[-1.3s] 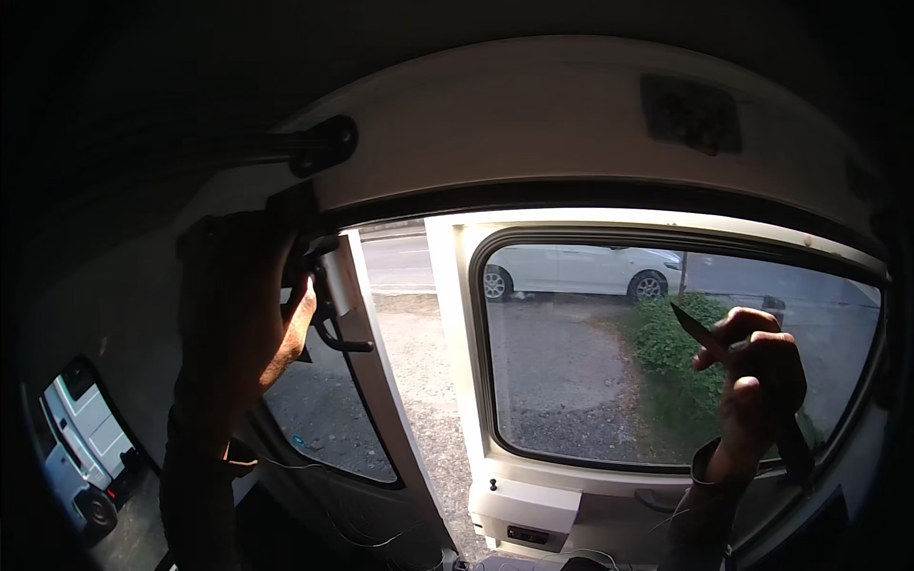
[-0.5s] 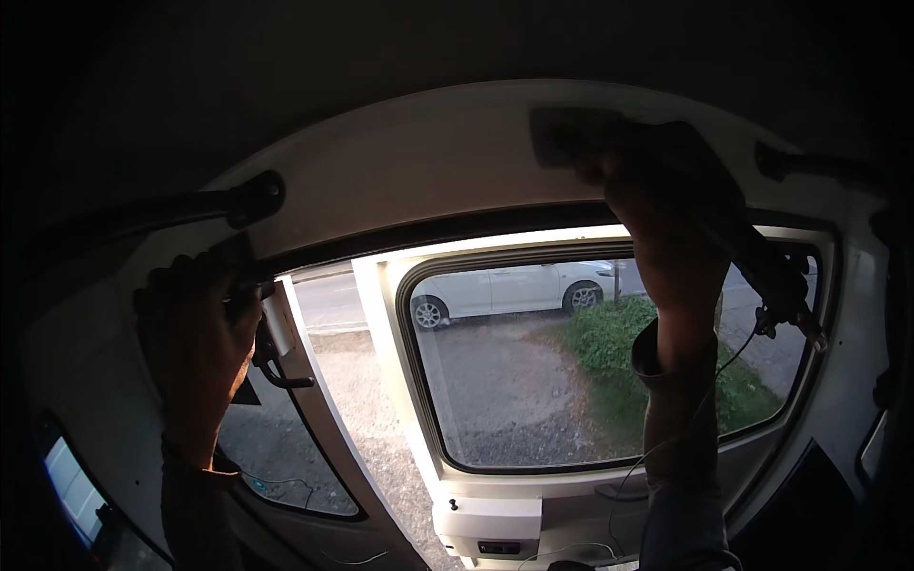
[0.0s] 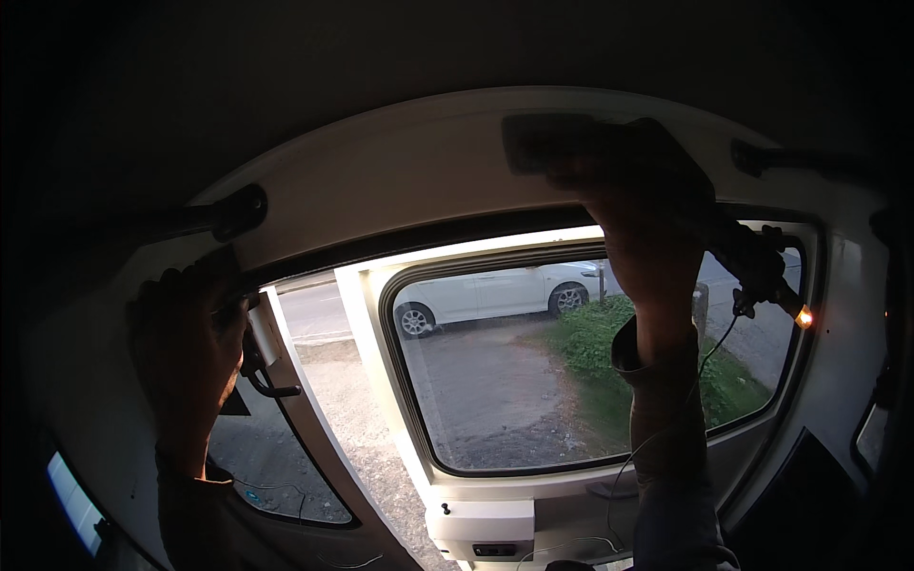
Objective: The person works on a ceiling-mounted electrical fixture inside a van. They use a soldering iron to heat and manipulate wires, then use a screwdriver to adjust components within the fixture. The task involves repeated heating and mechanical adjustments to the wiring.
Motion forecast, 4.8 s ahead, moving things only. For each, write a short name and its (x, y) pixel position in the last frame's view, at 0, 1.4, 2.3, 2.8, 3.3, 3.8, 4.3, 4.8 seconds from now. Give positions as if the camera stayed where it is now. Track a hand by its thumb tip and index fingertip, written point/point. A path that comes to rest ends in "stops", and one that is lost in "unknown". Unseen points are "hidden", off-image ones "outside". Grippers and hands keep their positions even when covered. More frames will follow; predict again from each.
black pen-shaped probe tool with bulb end: (707, 228) (746, 215) (706, 225) (738, 223) (757, 238) (730, 245) (733, 228) (735, 224)
dark-handled screwdriver probe with wire: (231, 307) (225, 310) (225, 326) (201, 338) (244, 406) (468, 145) (490, 157) (503, 153)
left hand: (237, 301)/(222, 284) (230, 307)/(212, 288) (222, 324)/(206, 284) (179, 340)/(177, 287) (287, 411)/(234, 337) (462, 154)/(457, 106) (496, 159)/(489, 130) (517, 159)/(506, 128)
right hand: (569, 188)/(550, 165) (638, 165)/(628, 165) (566, 183)/(559, 161) (645, 166)/(634, 150) (667, 174)/(667, 148) (661, 184)/(659, 149) (645, 166)/(649, 148) (646, 168)/(648, 153)

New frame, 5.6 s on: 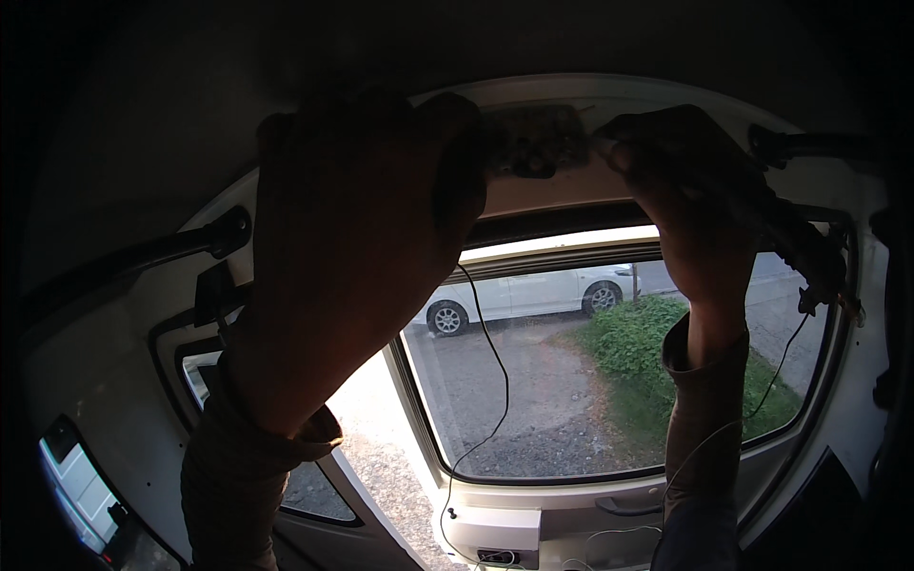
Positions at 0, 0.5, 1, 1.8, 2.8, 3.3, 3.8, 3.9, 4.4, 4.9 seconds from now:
black pen-shaped probe tool with bulb end: (757, 214) (771, 221) (670, 331) (616, 344) (610, 347) (749, 232) (747, 216) (747, 220) (758, 234) (756, 206)
dark-handled screwdriver probe with wire: (464, 160) (468, 157) (470, 163) (483, 143) (489, 134) (485, 141) (486, 142) (485, 144) (490, 146) hidden
left hand: (470, 160)/(455, 137) (463, 151)/(457, 134) (477, 156)/(462, 137) (474, 146)/(467, 123) (490, 131)/(470, 113) (478, 131)/(468, 115) (475, 143)/(467, 123) (465, 144)/(460, 123) (473, 145)/(467, 121) (480, 141)/(470, 127)
right hand: (614, 161)/(612, 143) (626, 163)/(617, 150) (553, 283)/(548, 251) (527, 299)/(523, 262) (517, 297)/(511, 263) (634, 166)/(635, 134) (615, 161)/(617, 140) (612, 162)/(612, 141) (599, 159)/(599, 148) (588, 159)/(581, 149)

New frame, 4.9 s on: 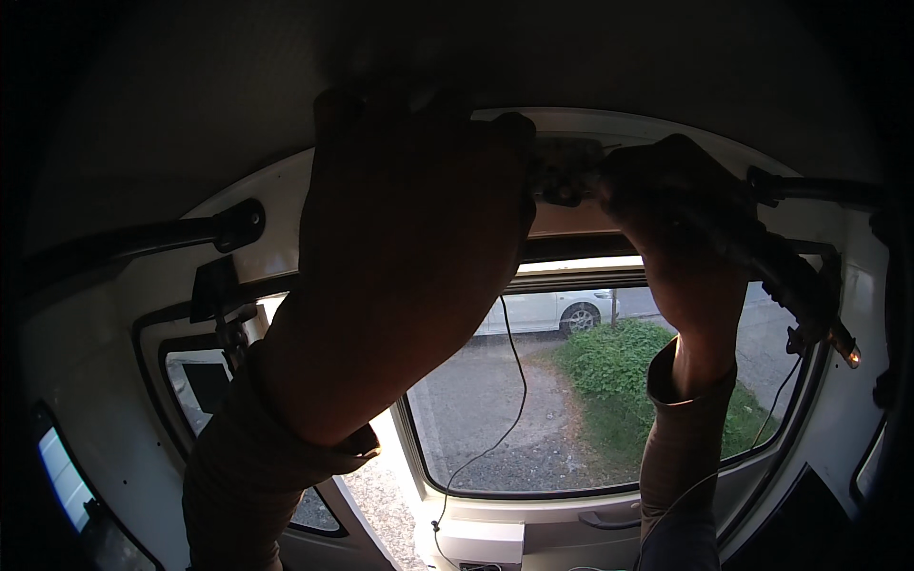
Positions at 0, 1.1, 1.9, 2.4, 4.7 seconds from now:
black pen-shaped probe tool with bulb end: (750, 250) (742, 256) (739, 254) (736, 252) (786, 313)
left hand: (517, 172)/(507, 158) (513, 175)/(498, 154) (512, 176)/(498, 148) (513, 172)/(495, 153) outside
right hand: (606, 197)/(602, 189) (600, 201)/(597, 185) (597, 204)/(587, 179) (599, 198)/(599, 190) (720, 238)/(700, 204)

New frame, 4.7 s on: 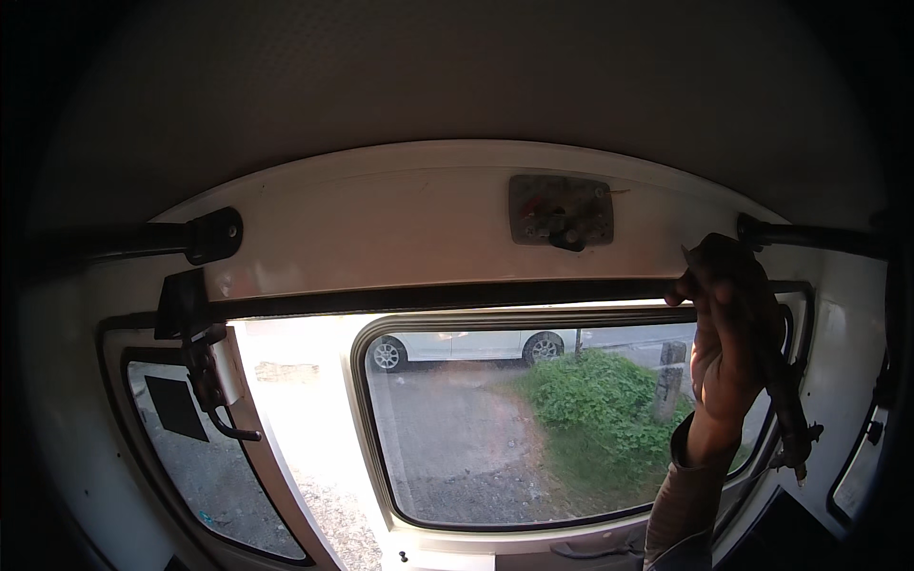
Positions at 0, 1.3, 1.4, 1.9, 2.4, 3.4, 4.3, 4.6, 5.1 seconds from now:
black pen-shaped probe tool with bulb end: (771, 357) (762, 301) (769, 292) (747, 311) (751, 312) (753, 321) (757, 315) (754, 318) (753, 328)
dark-handled screwdriver probe with wire: hidden (391, 529) (412, 468) (411, 382) (513, 226) hidden hidden hidden hidden
left hand: outside (445, 560)/(456, 483) (467, 511)/(449, 425) (562, 406)/(430, 290) (449, 255)/(487, 200) (484, 245)/(536, 205) (502, 260)/(554, 213) (495, 255)/(548, 210) (497, 266)/(551, 220)
right hand: (715, 288)/(696, 253) (645, 252)/(643, 231) (649, 247)/(647, 225) (634, 260)/(635, 232) (640, 257)/(647, 238) (649, 264)/(649, 254) (642, 269)/(643, 267) (639, 271)/(640, 272) (642, 268)/(644, 249)

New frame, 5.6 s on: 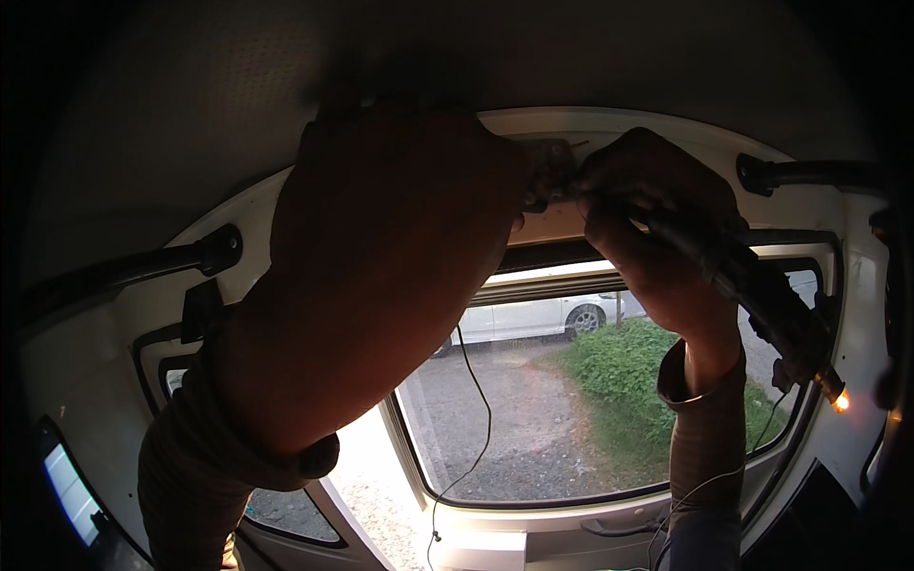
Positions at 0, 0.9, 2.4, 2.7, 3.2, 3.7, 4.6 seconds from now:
black pen-shaped probe tool with bulb end: (728, 268) (598, 377) (720, 200) (713, 200) (728, 201) (733, 204) (771, 229)
dark-handled screwdriver probe with wire: hidden hidden hidden hidden (454, 132) (468, 138) (471, 371)
small black switch lever: (533, 201) (539, 183) hidden (535, 156) stops
left hand: (488, 209)/(453, 172) (520, 167)/(475, 147) (506, 139)/(470, 130) (488, 131)/(454, 122) (435, 150)/(433, 128) (450, 167)/(456, 125) (521, 441)/(496, 355)
right hand: (589, 210)/(585, 199) (596, 260)/(549, 189) (590, 153)/(589, 135) (584, 154)/(583, 134) (597, 154)/(598, 130) (594, 159)/(596, 132) (673, 187)/(668, 165)

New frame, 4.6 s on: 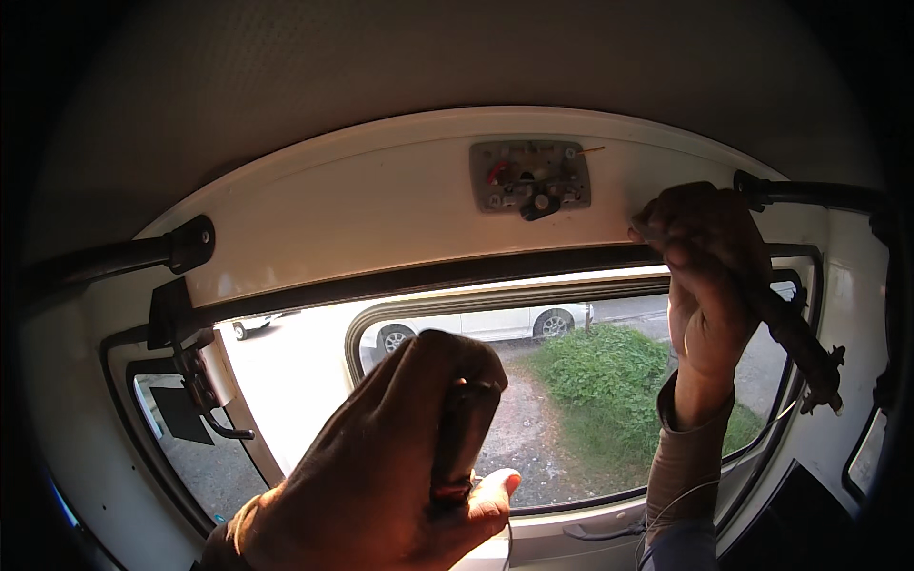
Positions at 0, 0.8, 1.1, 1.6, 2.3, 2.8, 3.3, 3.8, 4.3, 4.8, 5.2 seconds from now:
black pen-shaped probe tool with bulb end: (764, 303) (615, 504) (584, 504) (489, 515) hidden hidden hidden hidden hidden hidden hidden
dark-handled screwdriver probe with wire: (460, 435) (515, 474) (506, 474) (461, 487) (456, 518) (449, 516) (465, 503) (425, 474) (421, 466) (409, 476) (416, 484)
left hand: (508, 496)/(486, 425) (540, 442)/(551, 440) (531, 458)/(542, 458) (474, 461)/(483, 459) (477, 510)/(480, 506) (476, 508)/(479, 512) (494, 496)/(499, 491) (472, 453)/(471, 457) (466, 450)/(462, 454) (446, 464)/(447, 472) (450, 468)/(451, 476)
right hand: (672, 252)/(669, 226) (562, 454)/(585, 445) (536, 479)/(556, 469) (633, 282)/(623, 255) (592, 169)/(580, 163) (614, 198)/(596, 172) (606, 216)/(590, 182) (564, 223)/(550, 172) (535, 221)/(538, 165) (543, 234)/(553, 175) (557, 233)/(555, 178)

